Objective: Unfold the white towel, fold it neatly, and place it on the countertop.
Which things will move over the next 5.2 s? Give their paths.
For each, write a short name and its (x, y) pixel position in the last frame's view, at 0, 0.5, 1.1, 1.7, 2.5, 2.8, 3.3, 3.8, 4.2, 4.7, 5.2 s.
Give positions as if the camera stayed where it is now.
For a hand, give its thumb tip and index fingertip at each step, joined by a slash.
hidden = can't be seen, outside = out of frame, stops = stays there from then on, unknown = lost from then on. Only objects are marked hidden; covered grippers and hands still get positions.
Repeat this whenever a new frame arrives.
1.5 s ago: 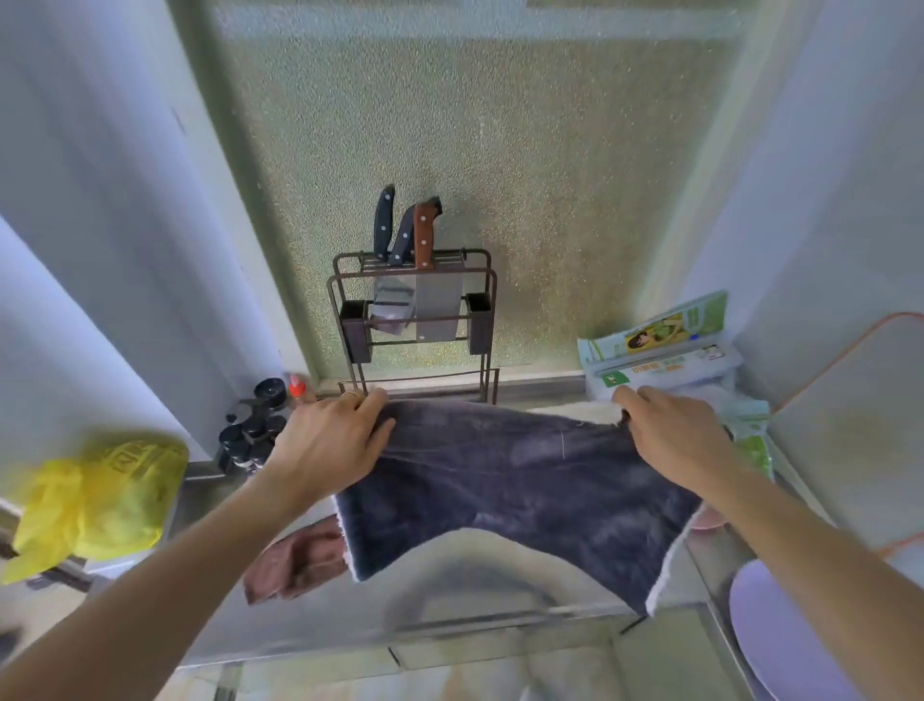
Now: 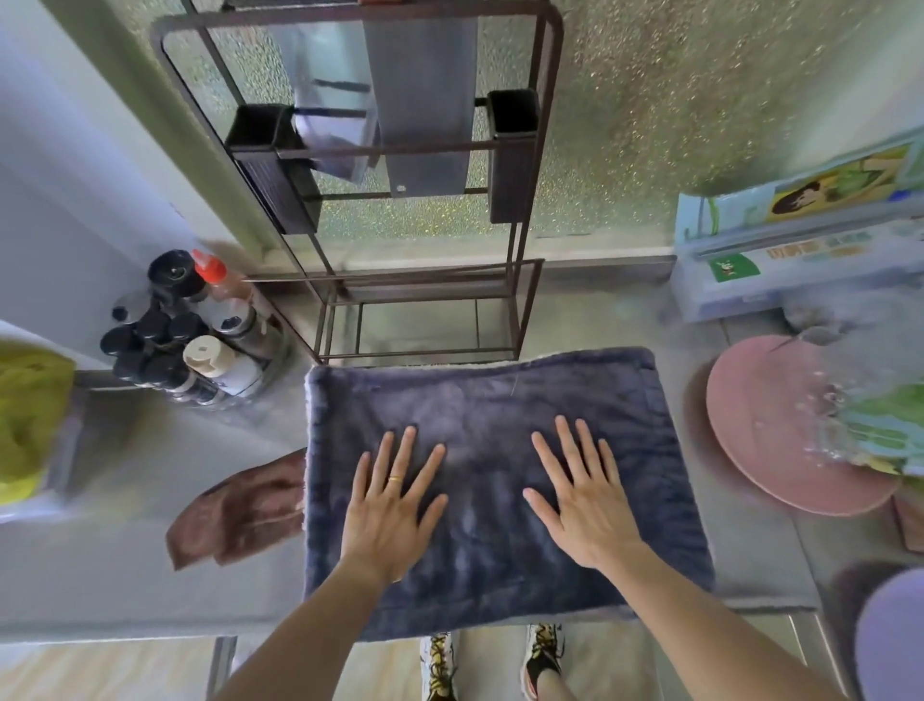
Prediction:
white and gray towel: (498, 484) (494, 489) (503, 538) (502, 467) (501, 459) (497, 460) (479, 458) (397, 467) stops
left hand: (441, 496)/(434, 445) (385, 670)/(366, 621) (302, 688)/(312, 681) (308, 440)/(339, 417) (466, 463)/(455, 412) (521, 455)/(524, 413) (453, 481)/(444, 428) (283, 461)/(305, 465) (309, 477)/(320, 427) (296, 469)/(313, 412) (370, 459)/(370, 414)
right hand: (530, 489)/(543, 433) (633, 626)/(655, 576) (754, 677)/(752, 654) (702, 453)/(674, 426) (536, 456)/(553, 405) (630, 473)/(670, 443) (611, 457)/(639, 453) (335, 515)/(336, 472) (343, 515)/(330, 472) (369, 514)/(362, 502) (400, 473)/(420, 418)

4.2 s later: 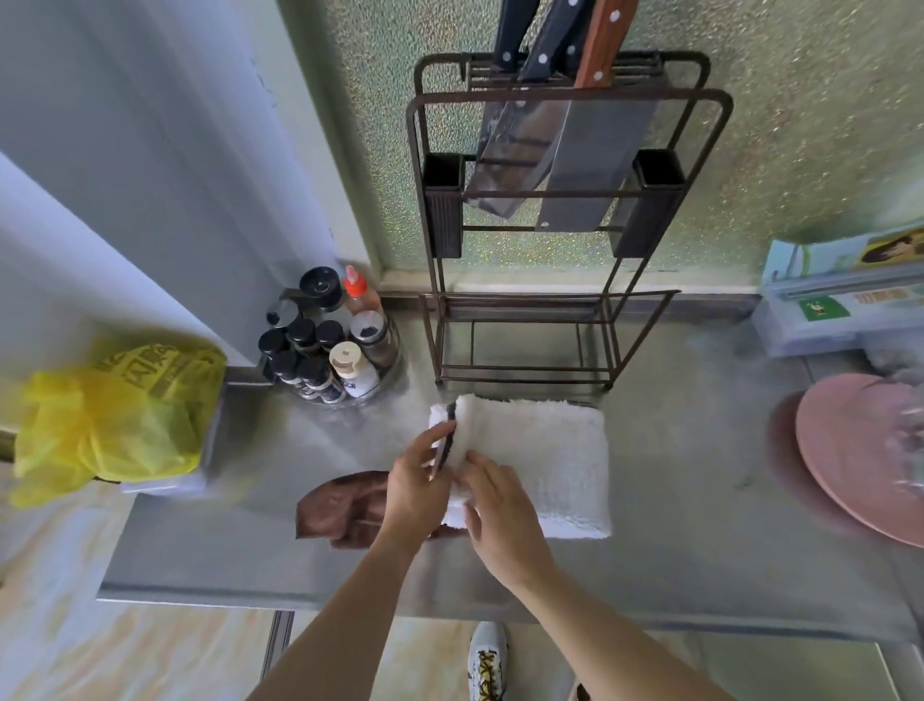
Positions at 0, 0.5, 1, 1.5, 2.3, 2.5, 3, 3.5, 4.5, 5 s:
white and gray towel: (525, 465) (523, 468) (516, 470) (576, 466) (631, 466) (621, 465) (609, 467) (605, 466) (703, 411) (698, 333)
left hand: (445, 472)/(457, 428) (429, 465)/(444, 415) (486, 462)/(485, 421) (561, 469)/(559, 420) (580, 444)/(592, 429) (582, 435)/(577, 409) (594, 443)/(598, 410) (592, 444)/(582, 407) (678, 410)/(649, 429) (665, 346)/(651, 354)
right hand: (471, 509)/(462, 469) (497, 510)/(490, 498) (516, 477)/(533, 428) (639, 467)/(662, 440) (593, 467)/(603, 439) (576, 481)/(572, 463) (581, 486)/(614, 421) (570, 483)/(603, 421) (729, 408)/(741, 399) (728, 336)/(727, 333)

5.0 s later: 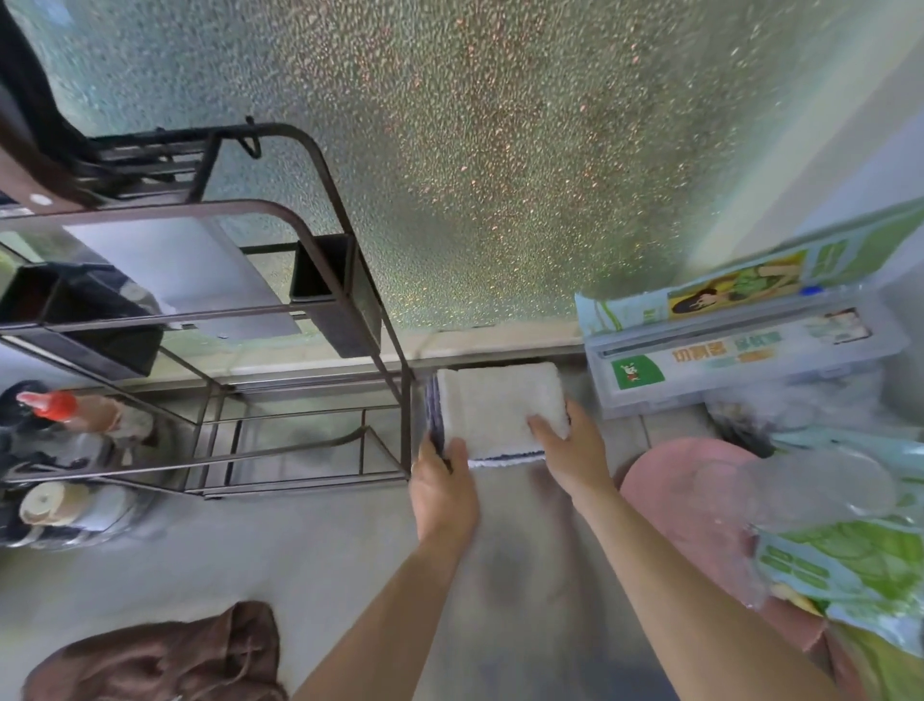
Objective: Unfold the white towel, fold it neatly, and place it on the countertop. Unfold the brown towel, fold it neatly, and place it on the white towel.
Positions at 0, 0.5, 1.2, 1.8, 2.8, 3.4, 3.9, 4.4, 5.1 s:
brown towel: (159, 662) (159, 662) (159, 662) (169, 650) (168, 653) (232, 691) outside outside (311, 652)
left hand: (450, 441)/(448, 444) (487, 445)/(481, 398) (353, 593)/(363, 553) outside (80, 695)/(75, 692) (182, 692)/(168, 639) outside outside outside
right hand: (531, 416)/(539, 406) (516, 437)/(527, 393) (381, 597)/(393, 543) outside/(172, 667) (166, 692)/(150, 657) outside outside outside outside

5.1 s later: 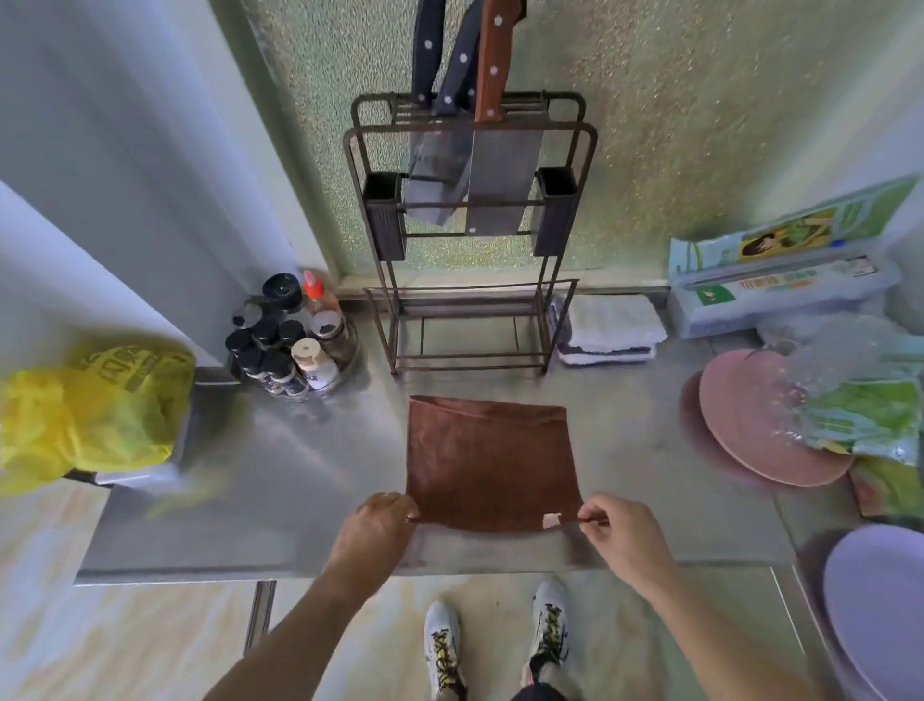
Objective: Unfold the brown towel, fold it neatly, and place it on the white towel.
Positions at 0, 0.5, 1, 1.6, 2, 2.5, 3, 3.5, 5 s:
brown towel: (491, 464) (493, 495) (497, 466) (494, 456) (494, 443) (492, 437) (487, 439) (437, 434) (461, 459)
left hand: (412, 538)/(413, 529) (413, 554)/(420, 551) (415, 510)/(417, 498) (422, 482)/(427, 479) (416, 431)/(417, 428) (410, 415)/(398, 415) (422, 462)/(402, 448) (392, 439)/(410, 444) (447, 508)/(453, 489)
right hand: (585, 533)/(581, 525) (583, 553)/(581, 547) (569, 443)/(567, 410) (543, 529)/(534, 524) (556, 434)/(558, 426) (565, 410)/(570, 406) (550, 470)/(560, 474) (412, 476)/(417, 468) (496, 516)/(491, 480)

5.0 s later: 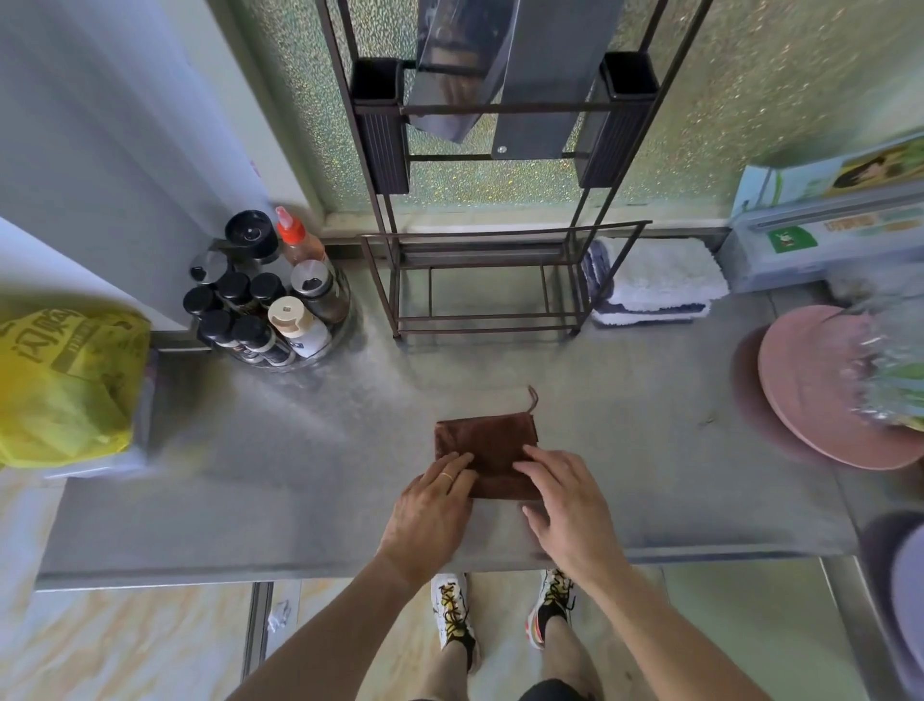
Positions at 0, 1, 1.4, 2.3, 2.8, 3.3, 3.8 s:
brown towel: (488, 454) (483, 440) (481, 439) (600, 395) (702, 233) (679, 256) (655, 274)
left hand: (467, 500)/(473, 478) (466, 446)/(470, 412) (473, 462)/(467, 411) (549, 418)/(563, 388) (635, 268)/(663, 229) (651, 272)/(649, 270) (654, 274)/(647, 244)
right hand: (524, 511)/(518, 470) (495, 442)/(489, 407) (482, 460)/(493, 408) (642, 413)/(637, 383) (734, 261)/(732, 230) (717, 261)/(706, 254) (661, 281)/(656, 257)

